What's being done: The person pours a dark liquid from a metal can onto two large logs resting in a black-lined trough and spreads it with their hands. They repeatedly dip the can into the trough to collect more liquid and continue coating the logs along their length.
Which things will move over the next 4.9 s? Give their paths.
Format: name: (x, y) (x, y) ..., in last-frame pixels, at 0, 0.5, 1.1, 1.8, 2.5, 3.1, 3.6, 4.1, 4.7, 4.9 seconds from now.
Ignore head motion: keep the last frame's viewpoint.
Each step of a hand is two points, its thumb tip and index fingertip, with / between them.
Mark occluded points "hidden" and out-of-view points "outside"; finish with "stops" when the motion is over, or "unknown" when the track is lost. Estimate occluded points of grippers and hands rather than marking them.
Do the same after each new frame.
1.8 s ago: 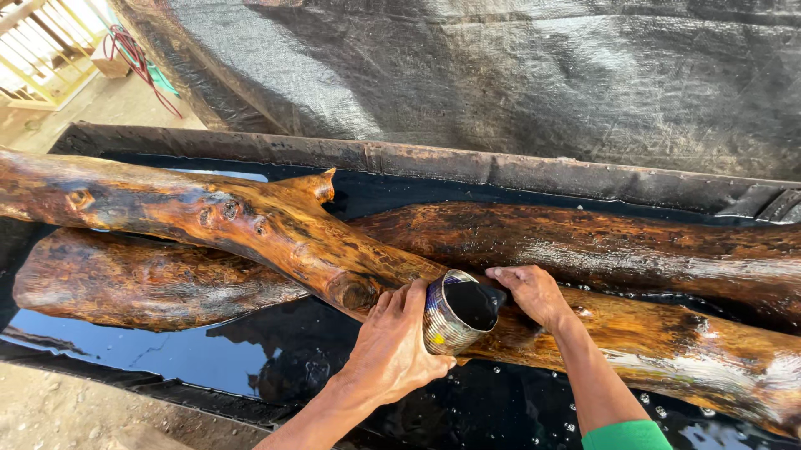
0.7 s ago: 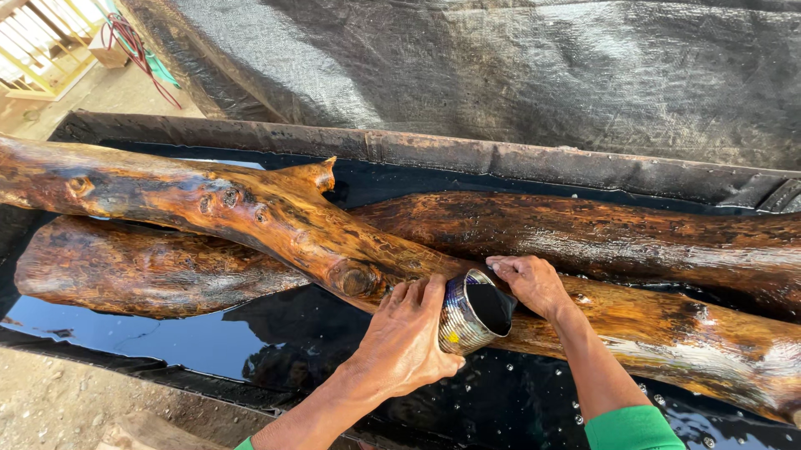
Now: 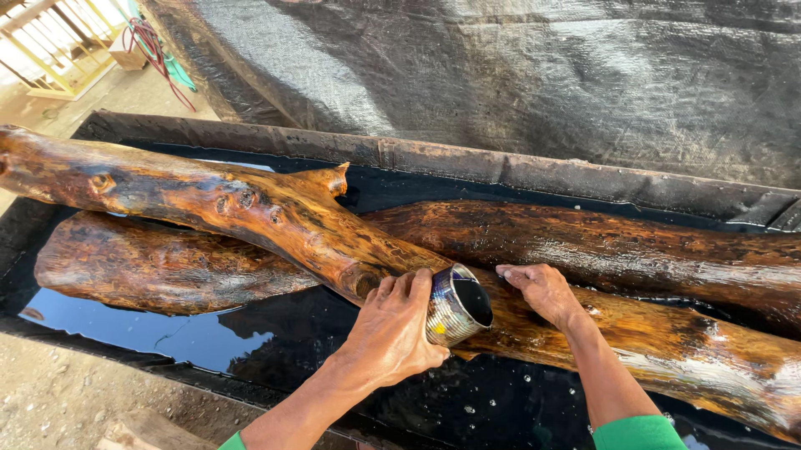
ribbed metal can: (456, 306) (468, 306) (459, 307) (404, 302) (392, 309) (407, 328) (433, 326) (425, 332) (342, 351) (346, 348)
left hand: (442, 357)/(425, 272) (453, 359)/(436, 271) (441, 357)/(429, 271) (395, 353)/(379, 263) (380, 359)/(362, 273) (393, 374)/(385, 291) (398, 363)/(414, 288) (385, 354)/(415, 293) (319, 370)/(338, 319) (325, 357)/(345, 318)
right hand: (505, 273)/(498, 269) (504, 271)/(498, 265) (507, 261)/(498, 268) (507, 272)/(500, 267) (510, 272)/(503, 268) (509, 266)/(506, 259) (493, 365)/(470, 362) (504, 337)/(486, 314) (495, 356)/(469, 354) (498, 355)/(469, 353)

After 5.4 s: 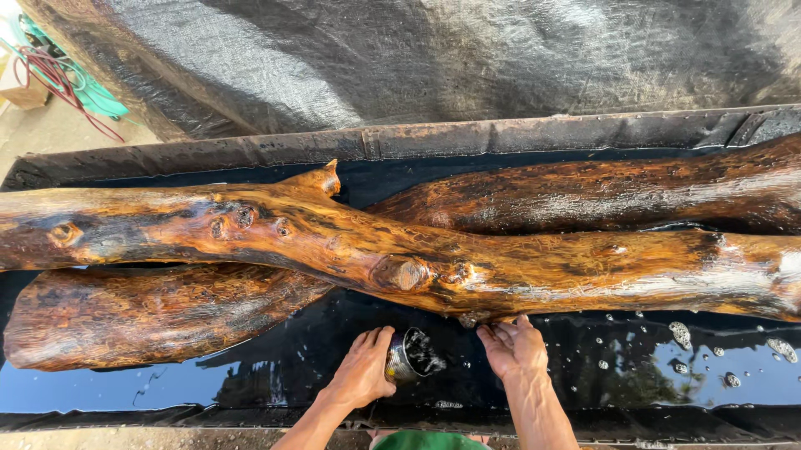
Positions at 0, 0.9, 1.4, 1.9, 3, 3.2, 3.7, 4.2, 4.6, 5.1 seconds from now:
ribbed metal can: (411, 356) (438, 322) (436, 313) (425, 314) (402, 317) (375, 327) (366, 321) (373, 300) (372, 284) (345, 277)
left hand: (392, 388)/(390, 324) (428, 375)/(399, 286) (433, 366)/(393, 283) (422, 368)/(381, 285) (399, 375)/(354, 287) (377, 381)/(333, 297) (366, 377)/(326, 288) (368, 354)/(329, 267) (366, 338)/(331, 249) (337, 329)/(305, 243)
right hand: (526, 313)/(494, 320) (501, 290)/(480, 278) (502, 296)/(483, 283) (501, 296)/(480, 283) (503, 310)/(479, 315) (497, 314)/(473, 315) (442, 290)/(413, 297) (436, 276)/(419, 270) (443, 278)/(415, 281) (443, 276)/(411, 281)

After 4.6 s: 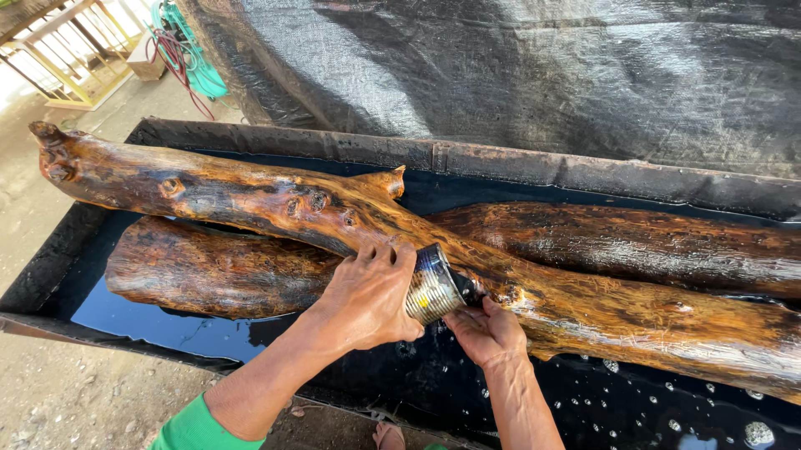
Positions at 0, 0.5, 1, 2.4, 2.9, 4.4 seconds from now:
ribbed metal can: (429, 285) (404, 274) (441, 261) (379, 344) (388, 348) (437, 245)
left hand: (414, 334)/(397, 245) (388, 320)/(375, 235) (403, 287)/(424, 220) (362, 369)/(375, 306) (377, 383)/(374, 322) (416, 284)/(414, 213)
right hand: (489, 299)/(461, 296) (491, 297)/(458, 294) (495, 301)/(456, 307) (537, 355)/(528, 348) (536, 330)/(534, 319) (470, 229)/(485, 237)

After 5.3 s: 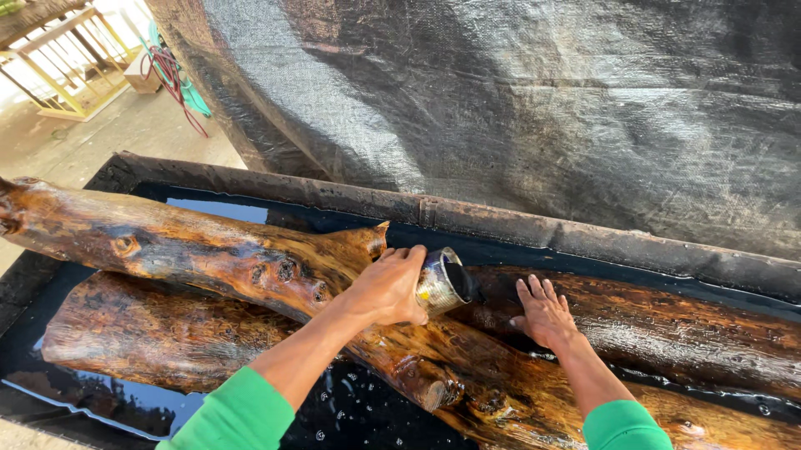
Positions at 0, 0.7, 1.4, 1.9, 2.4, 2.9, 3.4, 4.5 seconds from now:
ribbed metal can: (439, 283) (427, 272) (474, 271) (489, 266) (368, 298) hidden hidden (409, 282)
left hand: (423, 323)/(417, 251) (409, 310)/(412, 233) (444, 292)/(462, 237) (451, 273)/(482, 227) (349, 339)/(334, 260) (308, 389)/(287, 351) (320, 400)/(296, 353) (395, 326)/(392, 247)
right hand: (504, 317)/(511, 269) (503, 313)/(517, 269) (508, 314)/(522, 268) (513, 311)/(525, 266) (515, 313)/(523, 267) (505, 324)/(518, 267) (504, 331)/(520, 268) (554, 309)/(585, 268)

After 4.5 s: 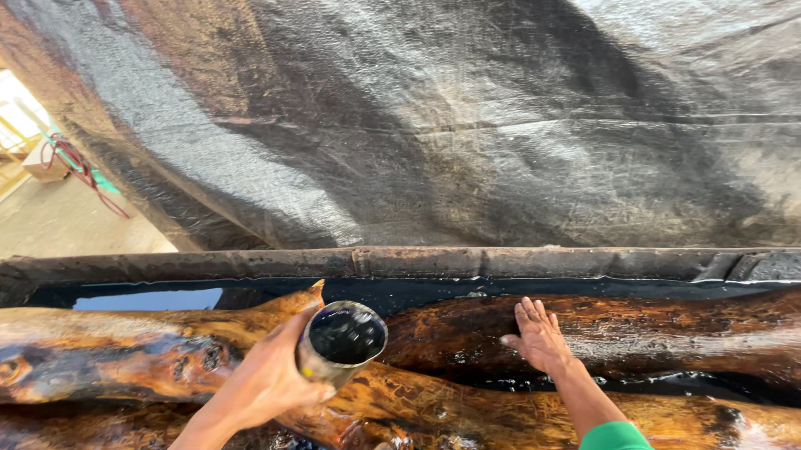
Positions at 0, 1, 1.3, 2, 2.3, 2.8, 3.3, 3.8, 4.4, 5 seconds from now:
ribbed metal can: (340, 342) (526, 305) (484, 305) (369, 320) (315, 339) (201, 448) outside outside outside outside
left hand: (331, 392)/(320, 309) (508, 343)/(499, 281) (467, 344)/(456, 280) (349, 355)/(352, 288) (283, 362)/(301, 302) outside/(169, 420) outside outside outside outside/(153, 432)
right hand: (492, 334)/(511, 290) (537, 358)/(562, 298) (525, 351)/(555, 296) (420, 351)/(423, 312) (365, 355)/(372, 338) (348, 367)/(357, 347) (347, 353)/(366, 339) (353, 355)/(374, 348) (292, 354)/(321, 322) (259, 387)/(278, 332)

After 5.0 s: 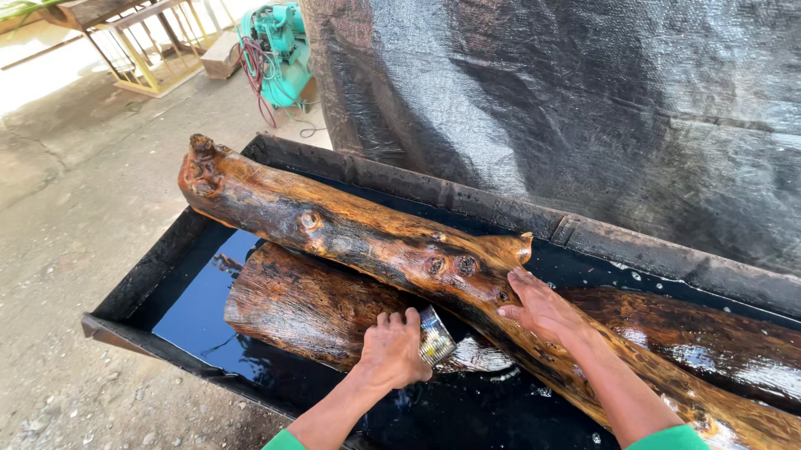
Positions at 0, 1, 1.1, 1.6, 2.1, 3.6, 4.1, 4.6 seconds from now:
ribbed metal can: (432, 337) (445, 398) (464, 414) (477, 414) (449, 374) (447, 266) (379, 226) (402, 355)
left hand: (425, 377)/(404, 314) (424, 430)/(433, 360) (437, 438)/(458, 374) (465, 446)/(469, 369) (446, 418)/(434, 347) (420, 294)/(427, 233) (351, 247)/(362, 195) (384, 398)/(380, 328)

